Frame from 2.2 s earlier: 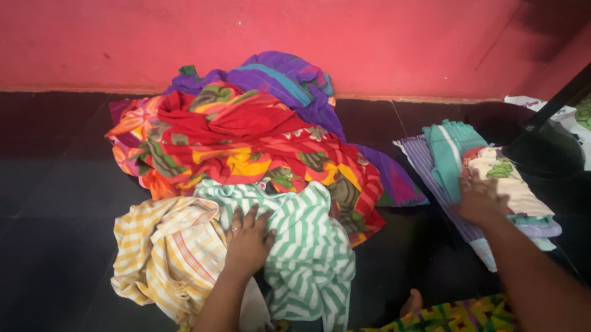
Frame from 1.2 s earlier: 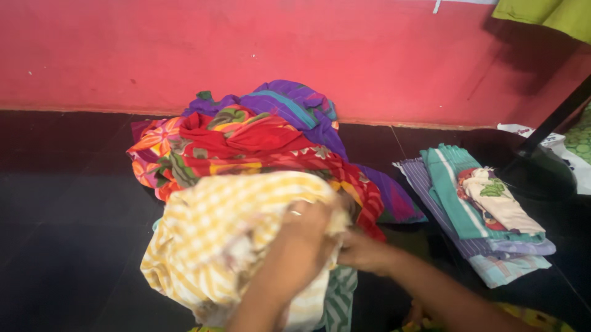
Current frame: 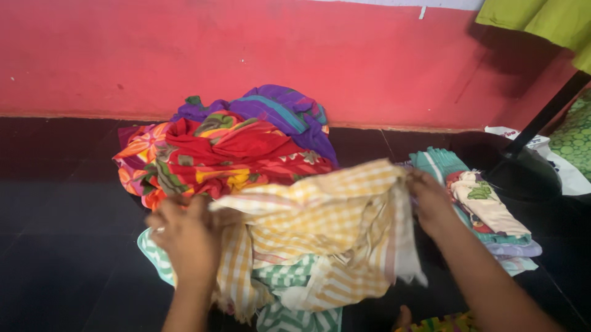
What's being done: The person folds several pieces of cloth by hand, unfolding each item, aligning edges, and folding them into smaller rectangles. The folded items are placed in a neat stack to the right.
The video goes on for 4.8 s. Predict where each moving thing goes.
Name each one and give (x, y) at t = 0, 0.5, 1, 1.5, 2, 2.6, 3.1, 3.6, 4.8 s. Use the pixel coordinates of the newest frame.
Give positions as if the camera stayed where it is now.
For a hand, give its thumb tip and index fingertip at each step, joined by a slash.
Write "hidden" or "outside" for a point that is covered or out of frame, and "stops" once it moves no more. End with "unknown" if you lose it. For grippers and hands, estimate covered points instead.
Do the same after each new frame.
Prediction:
yellow and white checked towel: (314, 226) (305, 253) (303, 250) (303, 242) (307, 237) (308, 243) (312, 242) stops
left hand: (219, 217)/(206, 203) (304, 239)/(300, 228) (258, 228)/(260, 214) (226, 215)/(225, 203) (236, 212)/(237, 195) (250, 223)/(240, 199) (261, 226)/(250, 221) (245, 214)/(236, 195) (232, 224)/(225, 221)
right hand: (409, 178)/(405, 172) (308, 252)/(303, 238) (327, 223)/(327, 216) (357, 221)/(346, 200) (389, 189)/(383, 179) (394, 186)/(387, 180) (398, 190)/(392, 181) (399, 183)/(394, 176) (395, 181)/(391, 173)

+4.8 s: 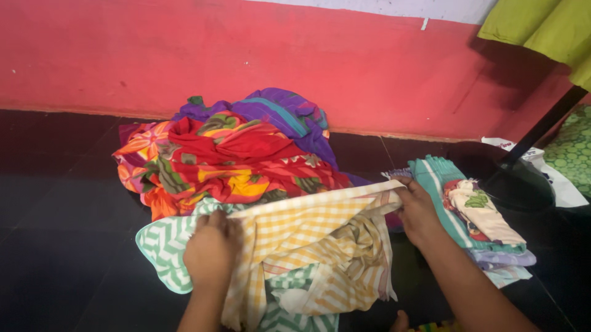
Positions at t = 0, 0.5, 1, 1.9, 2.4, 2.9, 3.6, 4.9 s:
yellow and white checked towel: (309, 240) (301, 240) (297, 241) (313, 246) (300, 241) (296, 263) (274, 240) (302, 219)
left hand: (233, 223)/(225, 219) (211, 210)/(203, 205) (204, 200)/(200, 192) (239, 205)/(240, 194) (161, 194)/(148, 182) (328, 251)/(321, 235) (186, 189)/(182, 181) (169, 182)/(162, 171)
right hand: (395, 186)/(391, 178) (394, 189)/(394, 181) (382, 197)/(375, 195) (366, 214)/(360, 193) (398, 191)/(398, 179) (336, 245)/(324, 226) (344, 214)/(335, 221) (414, 183)/(412, 171)

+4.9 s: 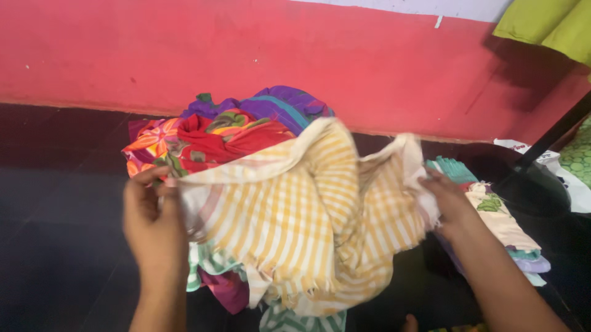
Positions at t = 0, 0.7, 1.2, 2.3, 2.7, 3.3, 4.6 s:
yellow and white checked towel: (309, 217) (322, 226) (324, 224) (321, 213) (318, 204) (321, 205) (321, 211)
left hand: (177, 177)/(170, 166) (304, 219)/(297, 200) (309, 222)/(306, 208) (337, 237)/(330, 225) (346, 247)/(338, 221) (337, 260)/(347, 228) (344, 270)/(359, 252)
right hand: (422, 182)/(421, 170) (353, 222)/(346, 211) (345, 234)/(348, 227) (348, 239)/(347, 228) (349, 236)/(347, 222) (350, 243)/(341, 227) (343, 244)/(348, 219)

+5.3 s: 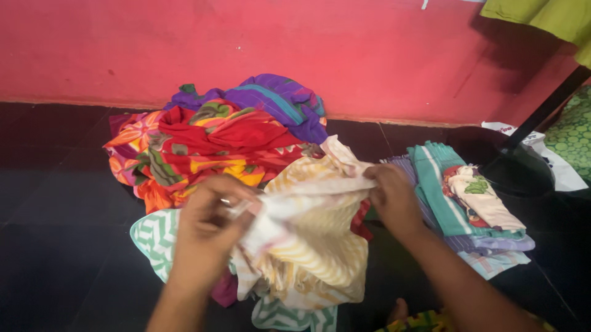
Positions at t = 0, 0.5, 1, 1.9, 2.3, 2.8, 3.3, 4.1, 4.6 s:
yellow and white checked towel: (309, 231) (271, 229) (270, 231) (277, 227) (312, 257) (315, 258) (318, 254) (316, 246) (252, 232)
left hand: (255, 215)/(244, 198) (139, 170)/(113, 173) (155, 175)/(126, 178) (166, 170)/(148, 167) (304, 218)/(302, 204) (315, 228)/(315, 212) (322, 224)/(305, 211) (290, 202)/(270, 205) (79, 180)/(55, 181)
right hand: (373, 191)/(369, 175) (314, 239)/(311, 217) (324, 215)/(322, 205) (357, 187)/(358, 174) (314, 232)/(308, 219) (321, 236)/(317, 219) (332, 219)/(332, 207) (342, 205)/(334, 206) (343, 226)/(342, 240)

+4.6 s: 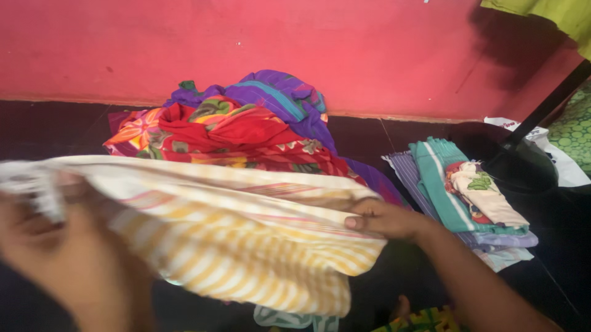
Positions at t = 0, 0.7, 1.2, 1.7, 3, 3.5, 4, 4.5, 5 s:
yellow and white checked towel: (254, 231) (237, 243) (261, 247) (259, 253) (272, 242) (268, 245) (276, 243) stops
left hand: (78, 182)/(53, 183) (20, 190)/(2, 199) (118, 194)/(112, 197) (115, 211)/(106, 219) (121, 209)/(116, 214) (112, 211)/(105, 217) (120, 206)/(113, 212) (118, 202)/(110, 207) (124, 196)/(126, 186)
right hand: (345, 223)/(344, 238) (376, 199)/(376, 197) (400, 215)/(385, 183) (379, 200)/(378, 195) (416, 176)/(407, 157) (412, 178)/(411, 169) (435, 172)/(423, 174) (428, 177)/(422, 155) (429, 168)/(425, 166)

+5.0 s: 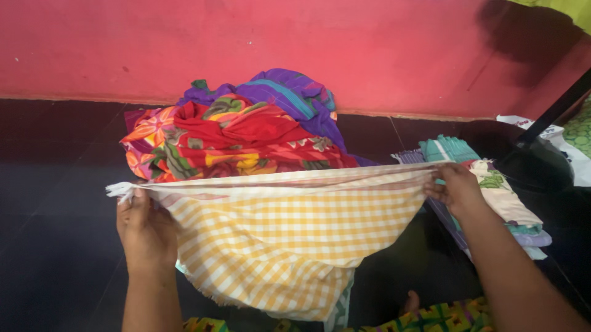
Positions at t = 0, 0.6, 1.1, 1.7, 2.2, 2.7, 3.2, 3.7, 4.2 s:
yellow and white checked towel: (286, 235) (290, 237) (300, 246) (309, 243) (309, 242) (306, 254) (305, 258) (295, 247) (280, 241)
left hand: (139, 190)/(141, 180) (150, 195)/(164, 172) (181, 237)/(190, 224) (203, 244)/(210, 231) (266, 196)/(266, 186) (293, 204)/(300, 188) (304, 208)/(312, 195) (249, 181)/(250, 170) (203, 175)/(202, 168)
right hand: (440, 167)/(436, 165) (453, 169)/(462, 164) (465, 169)/(457, 172) (445, 179)/(471, 166) (375, 188)/(404, 138) (333, 247)/(317, 195) (326, 255)/(314, 201) (337, 240)/(319, 223) (346, 228)/(336, 218)

